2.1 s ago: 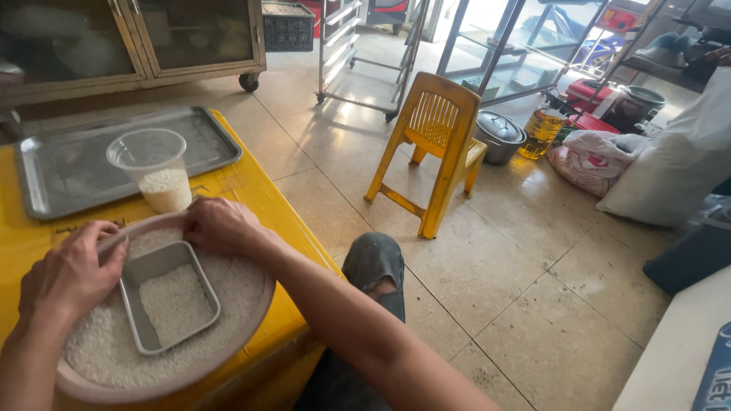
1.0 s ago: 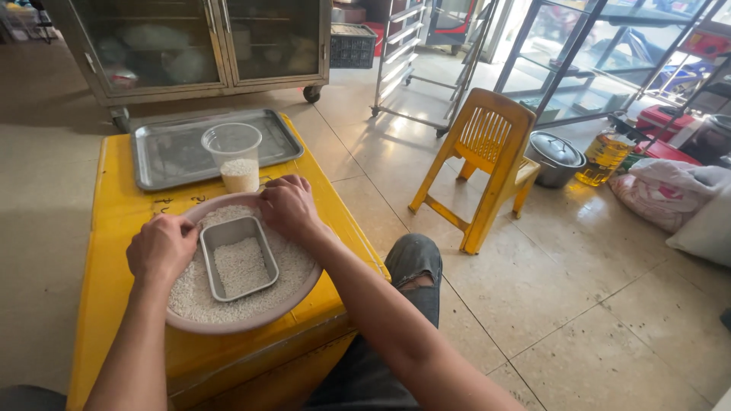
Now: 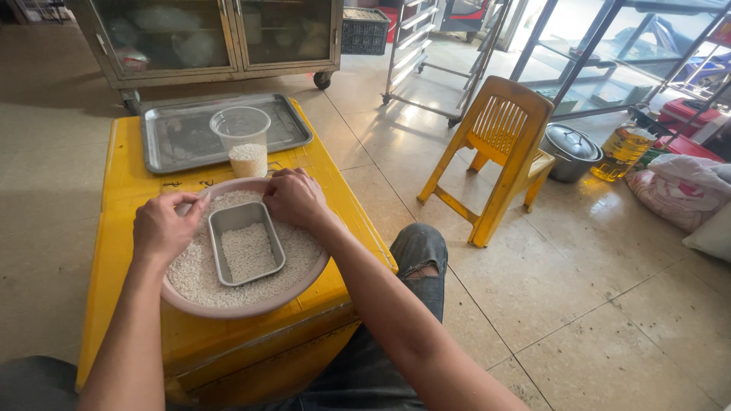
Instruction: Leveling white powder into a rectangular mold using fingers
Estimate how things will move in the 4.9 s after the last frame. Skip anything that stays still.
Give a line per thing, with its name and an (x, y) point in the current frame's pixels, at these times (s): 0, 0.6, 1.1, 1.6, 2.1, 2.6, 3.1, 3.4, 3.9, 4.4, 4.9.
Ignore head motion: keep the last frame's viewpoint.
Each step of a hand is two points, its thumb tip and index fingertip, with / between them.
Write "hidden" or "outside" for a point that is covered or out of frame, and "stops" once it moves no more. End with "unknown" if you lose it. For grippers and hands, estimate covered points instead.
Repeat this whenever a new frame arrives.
left hand: (209, 198)/(202, 205) (200, 210)/(195, 208) (201, 217)/(199, 217) (208, 210)/(204, 210) (214, 213)/(211, 212) (206, 217)/(198, 218) (203, 213)/(196, 217) (205, 210)/(204, 210) (213, 215)/(212, 215) (209, 212)/(205, 207) (200, 218)/(198, 218)
right hand: (268, 196)/(267, 198) (250, 193)/(255, 190) (253, 192)/(256, 191) (258, 203)/(256, 196) (263, 202)/(258, 198) (251, 202)/(252, 196) (252, 195)/(249, 189) (265, 198)/(258, 191) (264, 204)/(258, 201) (261, 200)/(262, 195) (252, 201)/(254, 194)

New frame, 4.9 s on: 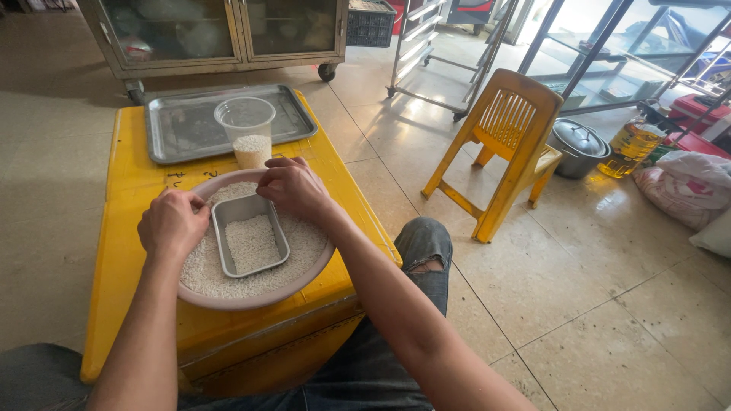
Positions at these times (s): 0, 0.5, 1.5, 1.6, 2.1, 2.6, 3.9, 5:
left hand: (205, 210)/(203, 209) (204, 205)/(201, 206) (214, 201)/(210, 199) (210, 205)/(208, 204) (214, 208)/(211, 207) (221, 200)/(218, 203) (229, 195)/(229, 198) (212, 198)/(215, 202)
right hand: (258, 193)/(260, 186) (261, 185)/(259, 178) (270, 192)/(267, 187) (270, 190)/(268, 184) (264, 194)/(260, 186) (276, 191)/(270, 182) (273, 186)/(274, 179) (278, 195)/(274, 189)

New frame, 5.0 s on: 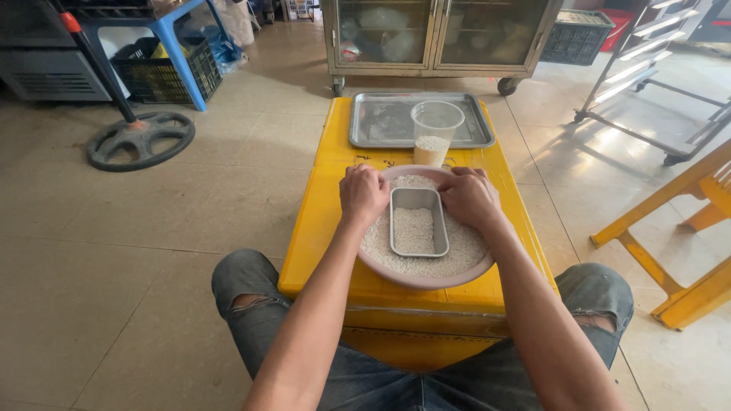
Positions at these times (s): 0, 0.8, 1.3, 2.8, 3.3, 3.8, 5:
left hand: (383, 183)/(384, 186) (385, 188)/(381, 191) (398, 184)/(394, 186) (388, 186)/(383, 187) (400, 191)/(396, 191) (381, 179)/(378, 180) (394, 187)/(392, 188)

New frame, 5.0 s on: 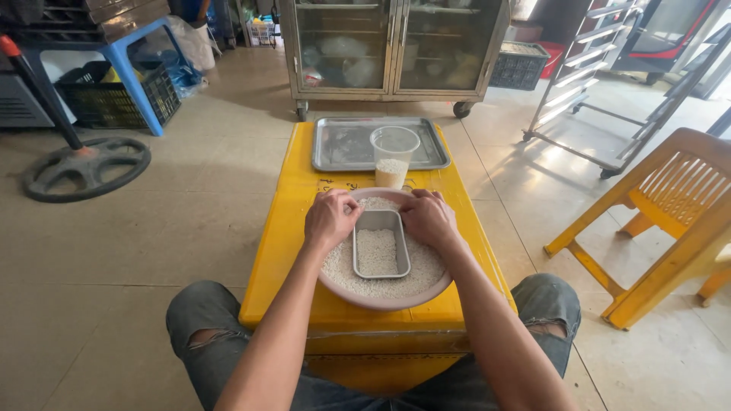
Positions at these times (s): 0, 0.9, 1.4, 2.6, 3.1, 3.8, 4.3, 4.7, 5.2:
left hand: (358, 211)/(357, 212) (346, 219)/(345, 219) (345, 215)/(344, 217) (359, 214)/(357, 213) (343, 216)/(343, 217) (345, 211)/(343, 213) (355, 216)/(354, 217) (357, 217)/(357, 217) (355, 211)/(354, 210)

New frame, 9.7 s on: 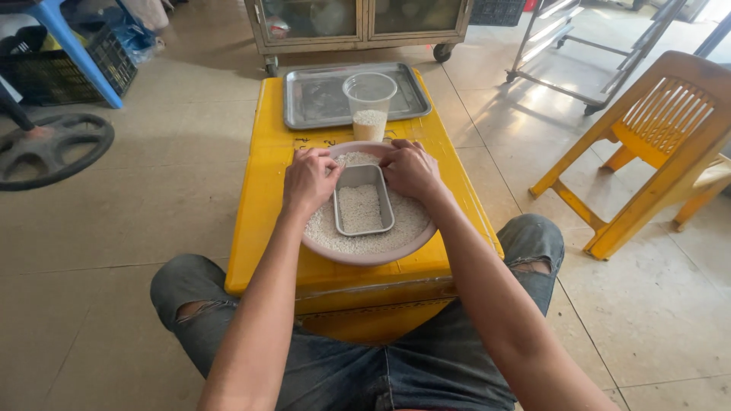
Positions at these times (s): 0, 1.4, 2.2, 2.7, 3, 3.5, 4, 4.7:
left hand: (339, 169)/(337, 172) (326, 169)/(323, 170) (337, 174)/(333, 171) (350, 175)/(334, 176) (324, 175)/(317, 172) (324, 168)/(318, 170) (336, 167)/(332, 167) (337, 164)/(334, 169)
right hand: (383, 170)/(378, 167) (372, 165)/(375, 161) (379, 165)/(373, 166) (380, 160)/(378, 163) (369, 169)/(369, 166) (368, 167)/(364, 165) (377, 169)/(372, 164) (384, 167)/(383, 165)

